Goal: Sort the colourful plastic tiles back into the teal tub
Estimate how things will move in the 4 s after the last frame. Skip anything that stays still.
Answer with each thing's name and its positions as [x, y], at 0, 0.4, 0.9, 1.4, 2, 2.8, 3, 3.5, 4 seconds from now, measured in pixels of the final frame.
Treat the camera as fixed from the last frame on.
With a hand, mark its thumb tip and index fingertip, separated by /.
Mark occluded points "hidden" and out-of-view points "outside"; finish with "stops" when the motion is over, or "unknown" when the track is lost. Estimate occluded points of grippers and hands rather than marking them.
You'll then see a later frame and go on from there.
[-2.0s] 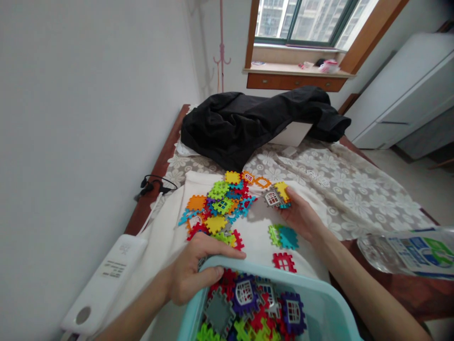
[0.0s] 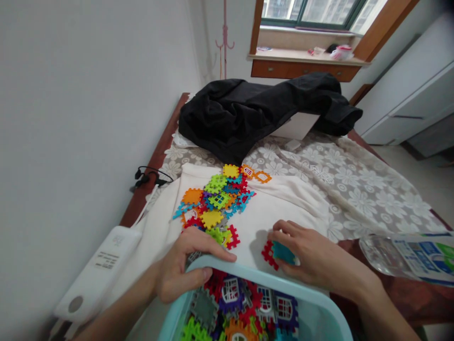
teal plastic tub: [254, 305] [255, 308] [246, 309] [254, 300] [257, 294] [257, 296] [257, 289] [252, 274] [252, 265]
teal and green tiles: [284, 252] [282, 241] [281, 262] [278, 312] [278, 312] [278, 312] [278, 312] [278, 312] hidden
red window tile: [270, 253] [270, 237] hidden hidden hidden hidden hidden hidden hidden
bunch of yellow and red tiles: [231, 171] [231, 171] [231, 171] [227, 172] [241, 169] [239, 307] stops
orange window and frame tiles: [255, 174] [255, 174] [255, 174] hidden hidden [246, 173] [248, 173] [265, 171] [255, 183]
left hand: [209, 274]/[229, 257] [213, 282]/[234, 263] [216, 293]/[239, 282] [217, 279]/[238, 268] [212, 264]/[230, 247] [213, 262]/[229, 246] [212, 261]/[227, 244] [208, 257]/[218, 239] [207, 258]/[217, 240]
right hand: [280, 259]/[269, 246] [274, 252]/[264, 238] [266, 261]/[252, 220] [231, 201]/[225, 168] [241, 170]/[240, 163] [244, 178]/[243, 165] [244, 178]/[242, 169] [261, 174]/[263, 171] [250, 196]/[245, 186]

